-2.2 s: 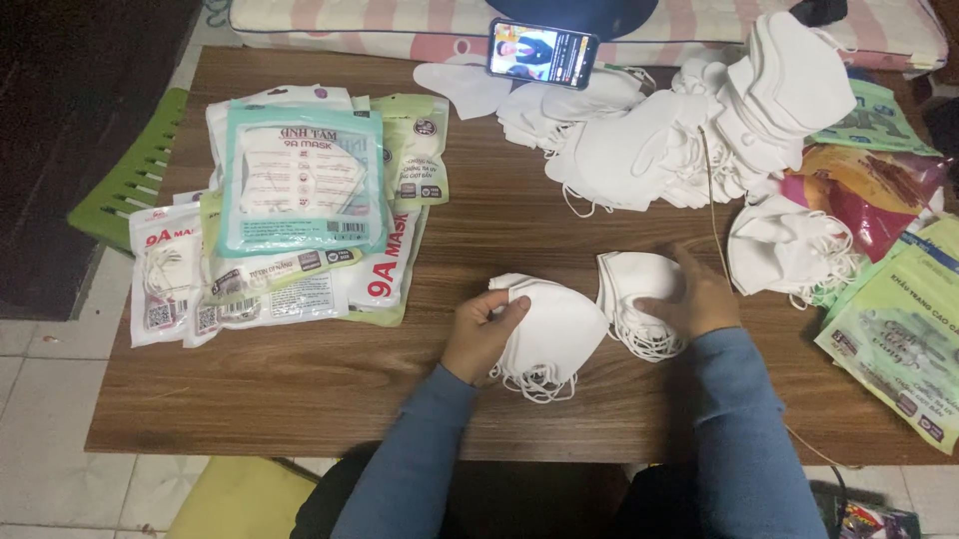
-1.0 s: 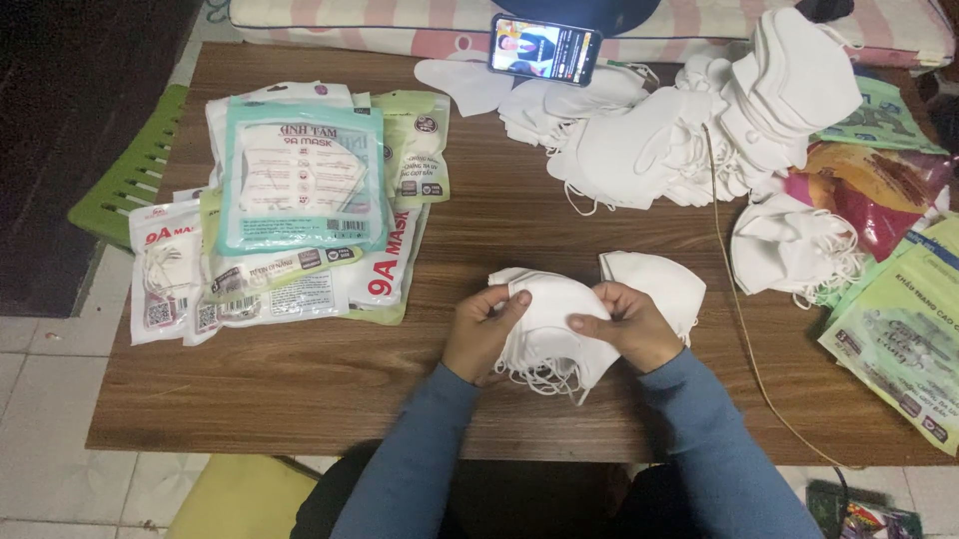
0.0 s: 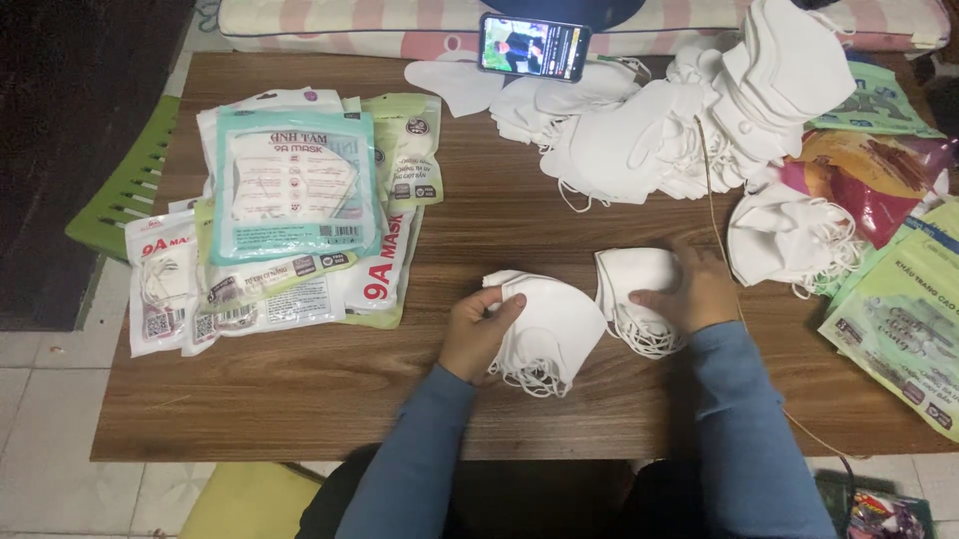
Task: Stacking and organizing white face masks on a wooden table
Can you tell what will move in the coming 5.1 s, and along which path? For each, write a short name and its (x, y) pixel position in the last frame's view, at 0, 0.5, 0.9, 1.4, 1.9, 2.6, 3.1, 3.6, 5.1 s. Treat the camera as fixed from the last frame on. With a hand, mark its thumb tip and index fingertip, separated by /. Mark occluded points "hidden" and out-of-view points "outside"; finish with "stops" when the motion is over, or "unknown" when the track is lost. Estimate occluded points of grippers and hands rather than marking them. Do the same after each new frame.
stack of white face masks: (544, 325) (528, 320) (528, 317) (531, 316) (542, 324) (410, 277) (427, 278) (530, 309) (541, 314)
white folded face mask: (637, 284) (637, 284) (633, 287) (623, 298) (552, 332) hidden hidden hidden hidden
small bunch of white face masks: hidden hidden hidden hidden (473, 283) (495, 312) (521, 319) (647, 293) hidden
left hand: (524, 299)/(522, 294) (509, 291)/(505, 286) (503, 287)/(508, 286) (499, 292)/(522, 294) (527, 291)/(533, 288) (354, 260)/(389, 251) (378, 253)/(394, 247) (502, 279)/(501, 280) (515, 287)/(519, 285)
right hand: (630, 295)/(668, 242) (644, 288)/(674, 257) (652, 286)/(672, 264) (659, 275)/(661, 263) (578, 310)/(581, 299) (511, 312)/(537, 273) (528, 330)/(549, 297) (666, 292)/(679, 254) (576, 300)/(579, 292)

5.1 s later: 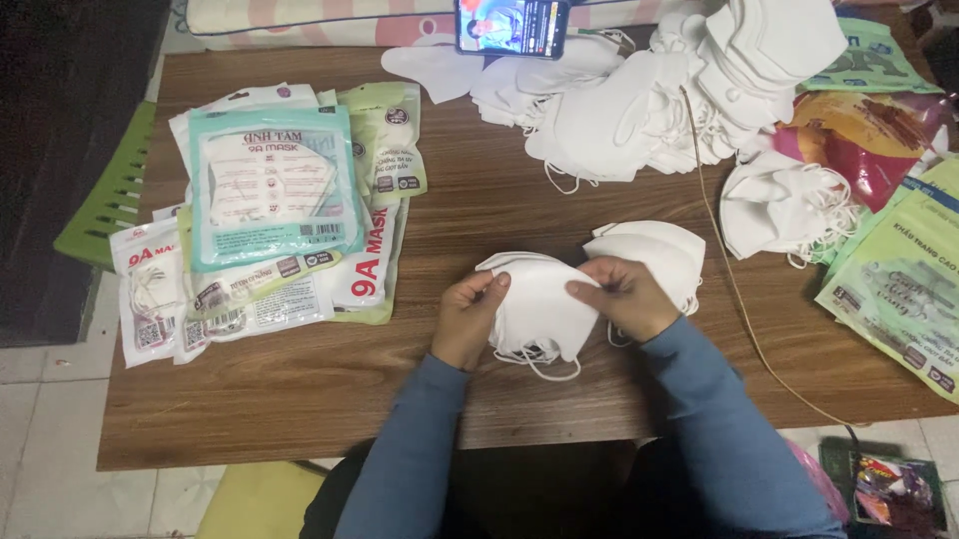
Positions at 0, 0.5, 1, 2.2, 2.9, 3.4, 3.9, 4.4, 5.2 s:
white folded face mask: (656, 260) (656, 260) (635, 271) (561, 313) (552, 314) (551, 313) (551, 313) hidden hidden
white folded face mask: hidden hidden hidden (651, 268) (651, 268) (651, 268) (633, 276) (629, 289) (548, 317)
left hand: (504, 278)/(509, 276) (506, 277)/(509, 275) (512, 277)/(516, 281) (516, 277)/(521, 279) (515, 281)/(520, 281) (515, 281)/(519, 283) (519, 282)/(521, 286) (506, 274)/(505, 273) (523, 280)/(528, 273)
right hand: (568, 288)/(570, 278) (639, 273)/(650, 240) (634, 275)/(649, 251) (565, 309)/(569, 285) (594, 279)/(602, 252) (645, 274)/(655, 242) (645, 271)/(653, 243) (636, 269)/(647, 254) (558, 298)/(565, 286)

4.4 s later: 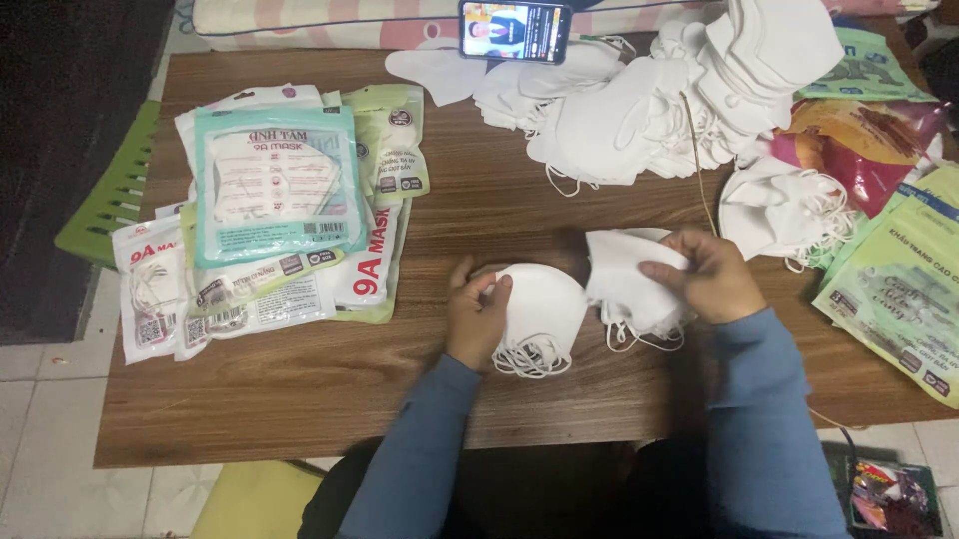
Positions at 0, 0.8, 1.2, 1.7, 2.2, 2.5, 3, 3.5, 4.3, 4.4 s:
white folded face mask: (632, 277) (552, 309) (549, 309) hidden hidden hidden hidden hidden hidden hidden
white folded face mask: hidden (649, 272) (649, 272) (649, 272) (636, 283) (644, 283) (664, 282) (593, 343) (566, 345) (565, 346)
left hand: (506, 276)/(504, 275) (522, 282)/(527, 275) (518, 282)/(508, 248) (515, 293)/(521, 273) (520, 295)/(525, 277) (525, 295)/(525, 279) (515, 293)/(517, 281) (526, 297)/(520, 283) (501, 281)/(502, 285) (501, 281)/(502, 284)
right hand: (634, 272)/(645, 257) (557, 300)/(564, 289) (553, 307)/(558, 282) (626, 274)/(637, 241) (641, 277)/(651, 256) (650, 276)/(661, 258) (659, 264)/(662, 253) (565, 300)/(565, 290) (626, 281)/(645, 245) (622, 282)/(642, 250)

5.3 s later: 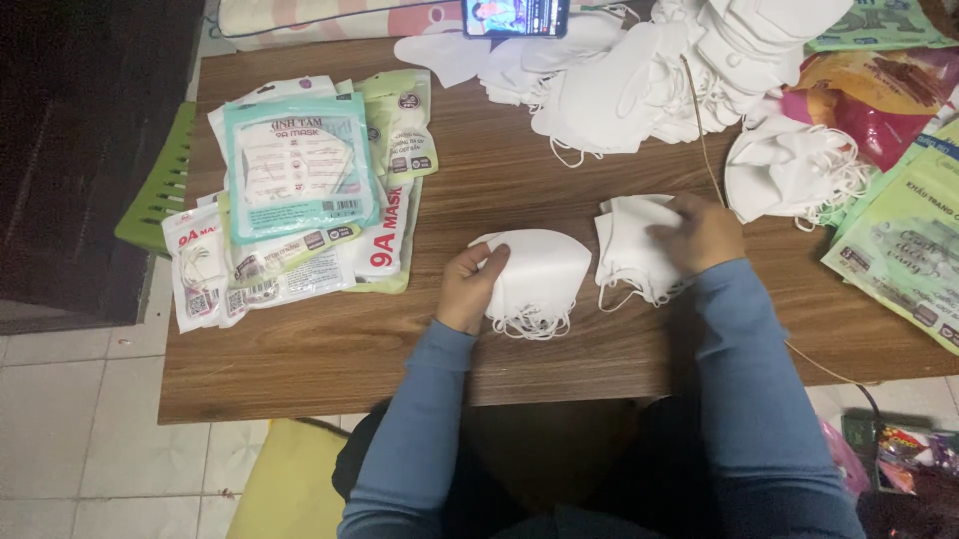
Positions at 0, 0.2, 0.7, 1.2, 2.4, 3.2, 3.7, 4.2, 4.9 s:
white folded face mask: (644, 238) (646, 224) (572, 277) (560, 279) hidden hidden hidden hidden hidden
white folded face mask: hidden hidden (666, 226) (666, 226) (599, 274) (548, 279) (548, 274) hidden hidden
white folded face mask: hidden hidden hidden hidden (662, 221) (662, 221) (662, 221) (649, 224) (556, 268)
right hand: (654, 230)/(663, 211) (656, 215)/(667, 206) (572, 264)/(580, 257) (572, 266)/(577, 242) (601, 249)/(604, 239) (613, 233)/(619, 218) (637, 241)/(672, 189) (650, 224)/(664, 205) (556, 266)/(566, 244)

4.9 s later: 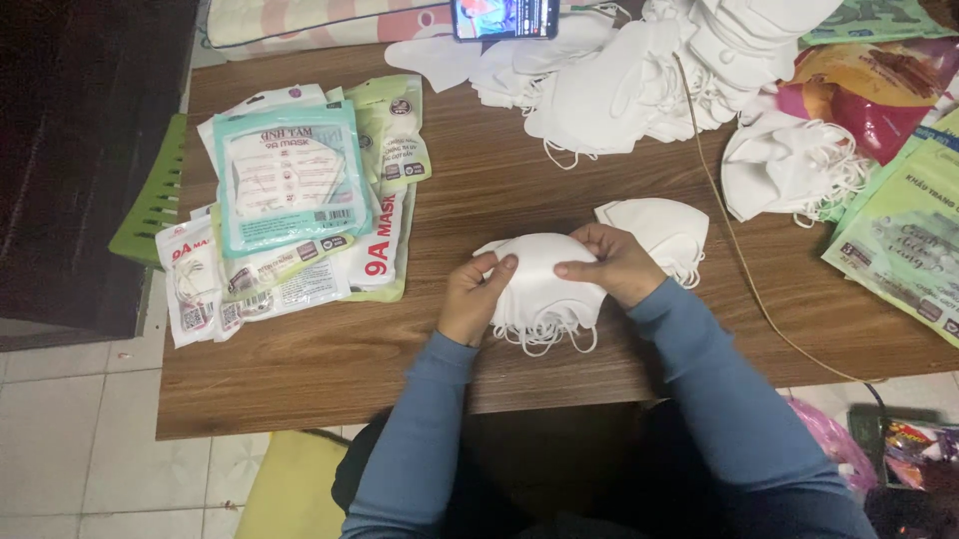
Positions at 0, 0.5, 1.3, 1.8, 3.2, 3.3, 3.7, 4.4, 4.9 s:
white folded face mask: (662, 231) (662, 231) (662, 231) (662, 231) (553, 285) (549, 285) (546, 283) (545, 283) hidden
white folded face mask: hidden hidden hidden hidden (647, 235) (647, 235) (647, 235) (647, 235) (627, 244)
right hand: (554, 270)/(563, 247) (619, 227)/(639, 199) (631, 245)/(666, 204) (630, 252)/(669, 190) (572, 253)/(576, 246) (568, 256)/(572, 249) (578, 243)/(581, 234) (635, 248)/(666, 192) (655, 212)/(660, 202)

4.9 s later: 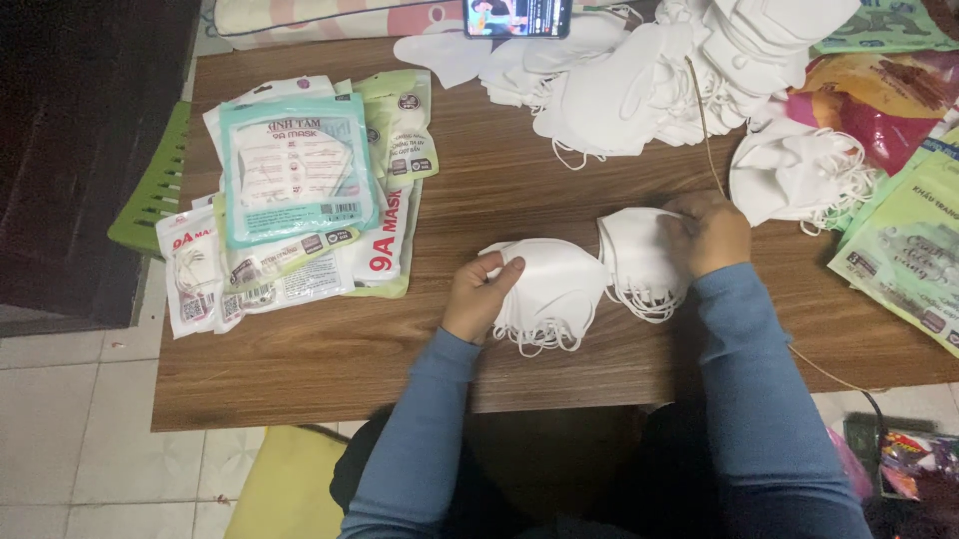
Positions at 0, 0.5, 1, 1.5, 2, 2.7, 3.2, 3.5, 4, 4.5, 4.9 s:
white folded face mask: (643, 247) (638, 245) (568, 287) (559, 281) hidden hidden hidden hidden hidden hidden hidden
white folded face mask: hidden hidden (644, 246) (644, 246) (644, 246) (644, 237) (567, 289) (562, 292) (548, 279) hidden hidden
left hand: (517, 262)/(517, 262) (513, 260)/(514, 261) (529, 261)/(531, 260) (518, 260)/(521, 259) (519, 262)/(515, 261) (514, 254)/(519, 249) (535, 261)/(539, 249) (540, 262)/(543, 251) (517, 253)/(522, 241) (529, 267)/(530, 246) (524, 265)/(523, 244)
right hand: (662, 216)/(667, 206) (655, 213)/(654, 205) (582, 252)/(584, 250) (608, 233)/(613, 220) (645, 253)/(668, 219) (647, 239)/(658, 212) (571, 287)/(578, 263) (560, 293)/(567, 267) (551, 277)/(562, 244) (607, 238)/(621, 215) (644, 250)/(663, 218)

